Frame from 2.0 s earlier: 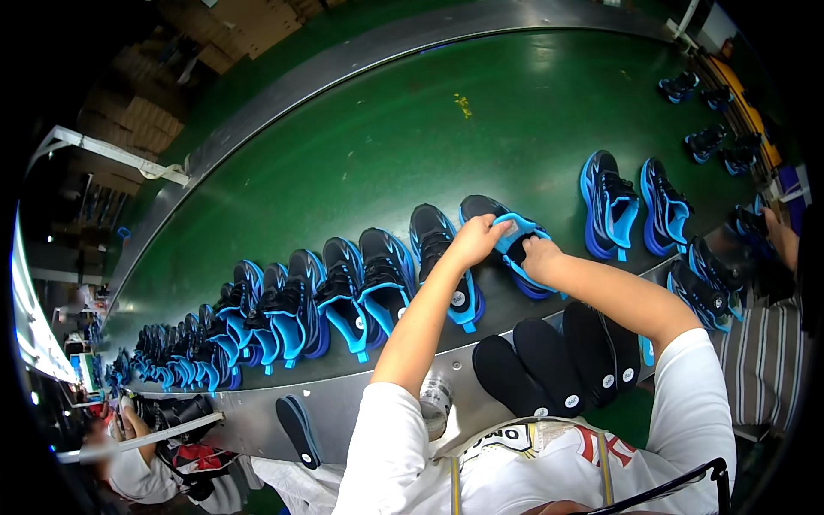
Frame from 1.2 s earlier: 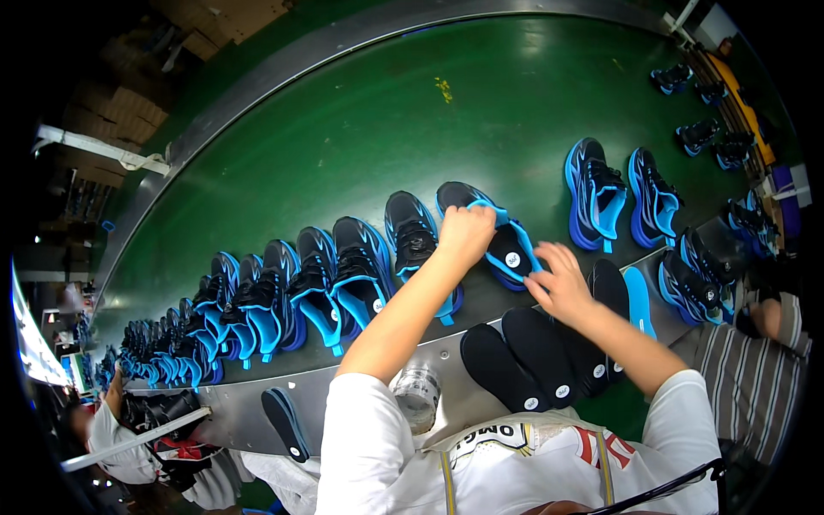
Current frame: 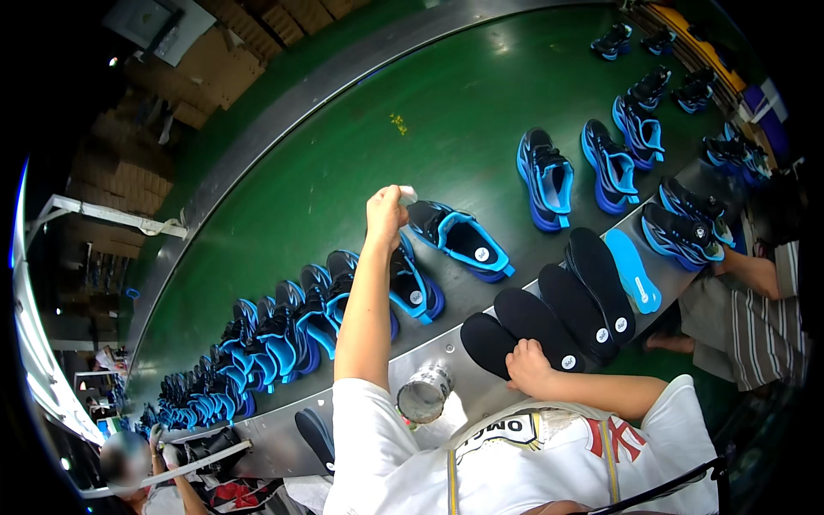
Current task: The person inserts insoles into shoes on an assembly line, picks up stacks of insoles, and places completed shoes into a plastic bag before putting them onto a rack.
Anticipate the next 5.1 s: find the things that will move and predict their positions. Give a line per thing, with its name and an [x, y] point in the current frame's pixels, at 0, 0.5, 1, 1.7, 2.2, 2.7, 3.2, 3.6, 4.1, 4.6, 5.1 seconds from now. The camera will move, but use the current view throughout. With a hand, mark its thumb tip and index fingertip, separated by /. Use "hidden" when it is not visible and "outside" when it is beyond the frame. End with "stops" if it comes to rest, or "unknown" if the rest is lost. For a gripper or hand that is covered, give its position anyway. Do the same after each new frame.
black and blue sneaker: [545, 179] [545, 179] [515, 202] [512, 208] [517, 208] [516, 210] [511, 204] [522, 211] [520, 206] [526, 204] [528, 205]
black insole with blue underside: [496, 348] [508, 344] [574, 197] [520, 203] [522, 207] [524, 211] hidden hidden hidden hidden hidden
left hand: [399, 190]/[404, 201] [553, 179]/[535, 149] [507, 171]/[489, 180] [504, 179]/[497, 188] [506, 178]/[498, 194] [503, 180]/[496, 195] [527, 198]/[510, 184] [534, 194]/[515, 181] [526, 189]/[510, 180] [535, 192]/[518, 182] [533, 188]/[519, 182]
right hand: [512, 388]/[522, 362] [524, 385]/[524, 350] [604, 233]/[602, 223] [519, 216]/[524, 204] [525, 222]/[526, 221] [540, 232]/[542, 228] [508, 224]/[499, 216] [518, 226]/[509, 218] [523, 222]/[516, 215] [518, 230]/[508, 213] [520, 221]/[512, 208]

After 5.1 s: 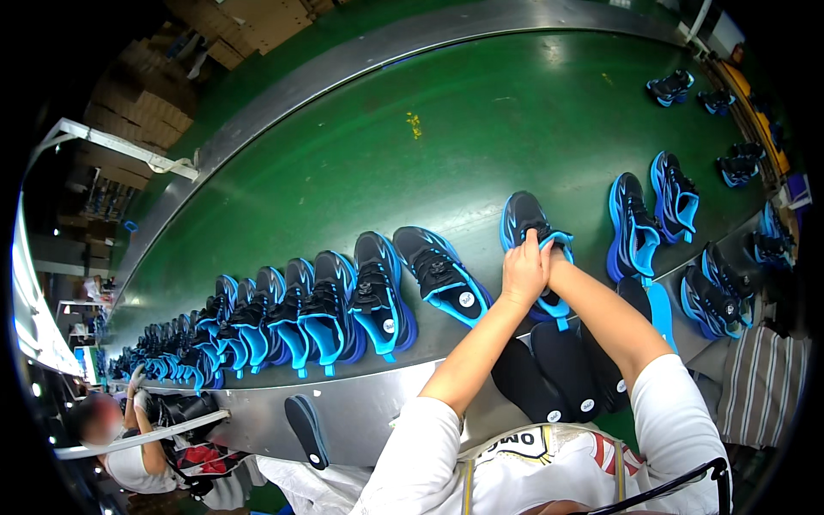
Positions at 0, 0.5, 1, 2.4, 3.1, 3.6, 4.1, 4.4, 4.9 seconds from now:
black and blue sneaker: [536, 252] [541, 237] [542, 240] [545, 236] [545, 248] stops
black and blue sneaker: [632, 228] [632, 228] [632, 228] [632, 228] [584, 210] [589, 215] [589, 215] [596, 215] [585, 214]
black insole with blue underside: hidden hidden hidden [571, 247] [583, 266] stops
black insole with blue underside: hidden hidden hidden hidden hidden [595, 353] [599, 345] [607, 342] [661, 238]
left hand: [545, 242]/[532, 231] [558, 237]/[542, 220] [554, 229]/[539, 218] [543, 229]/[533, 218] [535, 228]/[525, 209] [536, 217]/[526, 216] [541, 202]/[537, 212] [577, 194]/[578, 182] [597, 189]/[580, 178]
right hand: [523, 265]/[519, 246] [531, 252]/[527, 240] [538, 257]/[533, 245] [545, 295]/[547, 263] [614, 266]/[627, 231] [646, 350]/[664, 323] [606, 384]/[624, 360] [621, 386]/[635, 357] [676, 248]/[673, 251]

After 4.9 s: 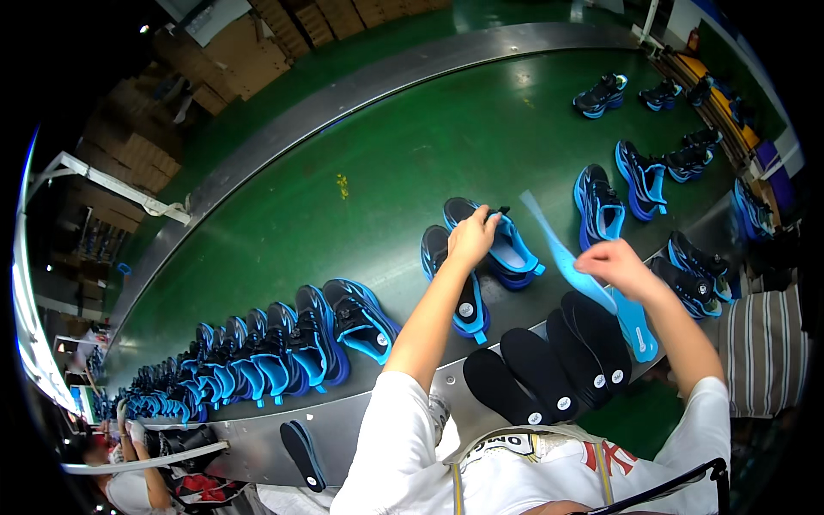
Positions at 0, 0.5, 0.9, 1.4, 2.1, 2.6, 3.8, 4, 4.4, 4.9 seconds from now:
black and blue sneaker: [597, 206] [597, 206] [597, 206] [597, 206] [597, 206] [597, 206] [597, 206] [593, 210] [573, 215] [573, 215]
black insole with blue underside: [566, 257] [552, 252] [522, 264] [511, 254] [506, 258] stops
left hand: [499, 219]/[484, 210] [493, 210]/[487, 208] [496, 219]/[492, 232] [500, 221]/[494, 231] [499, 226]/[497, 235] [493, 232]/[480, 222] [491, 244]/[486, 239] [495, 239]/[487, 237] [430, 265]/[433, 279] [488, 402]/[487, 390]
right hand: [578, 266]/[579, 269] [554, 241]/[552, 246] [522, 258]/[524, 259] [526, 275]/[528, 266] [521, 275]/[524, 272] [521, 289]/[535, 283] [600, 256]/[616, 232] [595, 247]/[598, 233] [595, 281]/[599, 254] [555, 389]/[563, 361]

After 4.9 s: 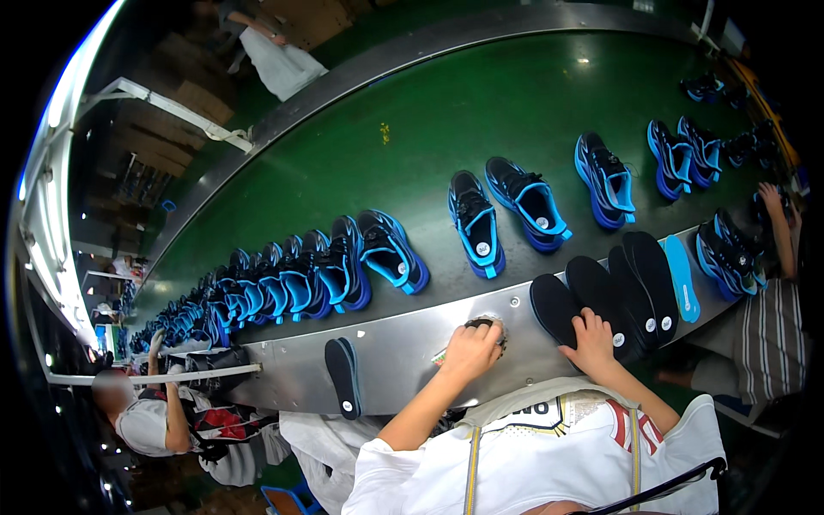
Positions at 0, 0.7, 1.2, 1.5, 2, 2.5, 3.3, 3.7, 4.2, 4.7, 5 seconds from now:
black insole with blue underside: [555, 309] [555, 309] [555, 309] [555, 309] [577, 298] [647, 192] [603, 182] [602, 186] [598, 191] [601, 186] [609, 184]
left hand: [496, 344]/[496, 331] [523, 330]/[521, 321] [530, 326]/[528, 311] [521, 325]/[529, 303] [517, 331]/[526, 307] [594, 184]/[594, 153] [594, 159]/[585, 167] [590, 163]/[581, 165] [590, 162]/[582, 174] [586, 167]/[583, 151] [587, 174]/[581, 158]
right hand: [564, 350]/[576, 322] [402, 491]/outside [572, 328]/[581, 301] [565, 333]/[579, 301] [593, 327]/[598, 292] [655, 219]/[659, 219] [601, 198]/[603, 192] [614, 209]/[613, 209] [602, 213]/[601, 210] [604, 220]/[603, 214] [608, 223]/[604, 203]

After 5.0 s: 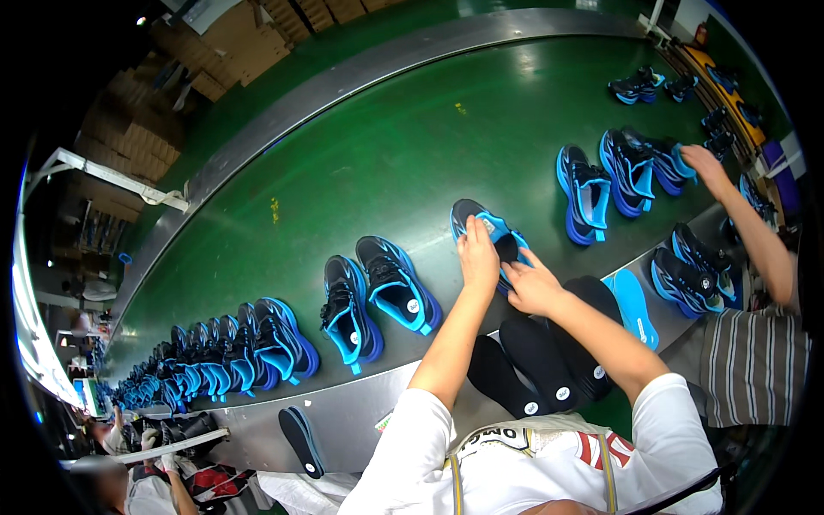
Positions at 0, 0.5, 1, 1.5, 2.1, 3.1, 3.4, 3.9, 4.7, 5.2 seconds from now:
black and blue sneaker: [583, 194] [583, 194] [583, 194] [577, 194] [530, 229] [529, 229] [531, 231] [531, 229] [538, 224] [545, 231]
black insole with blue underside: [536, 360] [536, 351] [541, 346] [565, 345] [556, 249] [534, 229] [536, 230] [544, 237] [557, 232] [557, 232]
stack of black and blue insoles: [596, 309] [596, 309] [596, 309] [596, 309] [596, 309] [596, 309] [596, 309] [596, 309] [596, 309] [639, 300]
left hand: [486, 236]/[477, 218] [484, 233]/[479, 229] [499, 179]/[493, 182] [576, 174]/[568, 157] [519, 194]/[510, 204] [523, 197]/[515, 212] [528, 198]/[519, 213] [528, 216]/[522, 197] [493, 240]/[484, 245] [496, 381]/[498, 368]
right hand: [512, 293]/[509, 267] [546, 392]/[563, 366] [565, 385]/[568, 365] [578, 372]/[577, 370] [563, 246]/[566, 248] [543, 244]/[541, 242] [550, 253]/[545, 249] [550, 265]/[563, 263] [570, 286]/[569, 260] [650, 309]/[658, 295]

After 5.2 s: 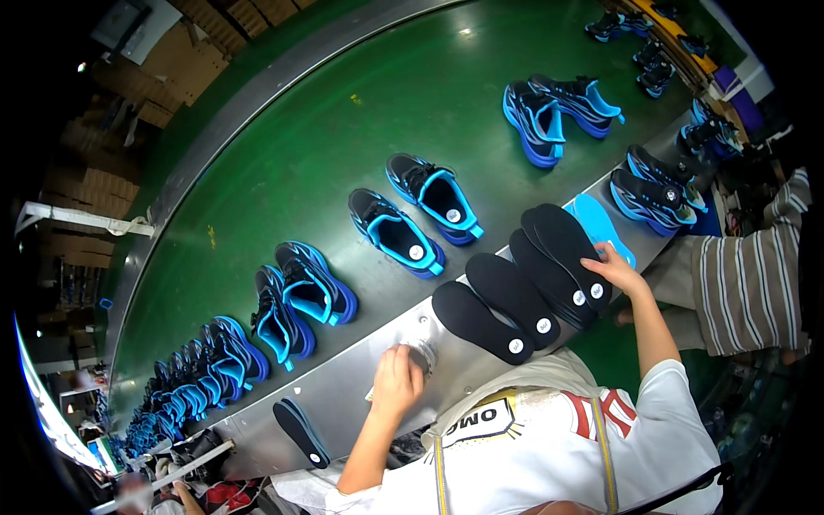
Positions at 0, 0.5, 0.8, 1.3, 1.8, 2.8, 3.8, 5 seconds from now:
stack of black and blue insoles: [568, 255] [569, 256] [617, 241] [576, 272] [602, 256] [620, 258] [596, 248] [602, 244]
stack of black and blue insoles: [548, 277] [548, 277] [541, 273] [535, 290] [553, 276] [563, 278] [549, 267] [558, 257]
left hand: [410, 360]/[407, 347] [532, 333]/[530, 321] [584, 300]/[554, 306] [558, 293]/[568, 284] [582, 277]/[554, 282] [610, 297]/[587, 269] [584, 276]/[541, 257] [584, 271]/[553, 260]
right hand: [583, 263]/[596, 246] [568, 265]/[578, 240] [614, 244]/[607, 231] [567, 267]/[565, 234] [597, 234]/[580, 229] [603, 290]/[609, 230] [582, 267]/[577, 225] [591, 269]/[592, 232]

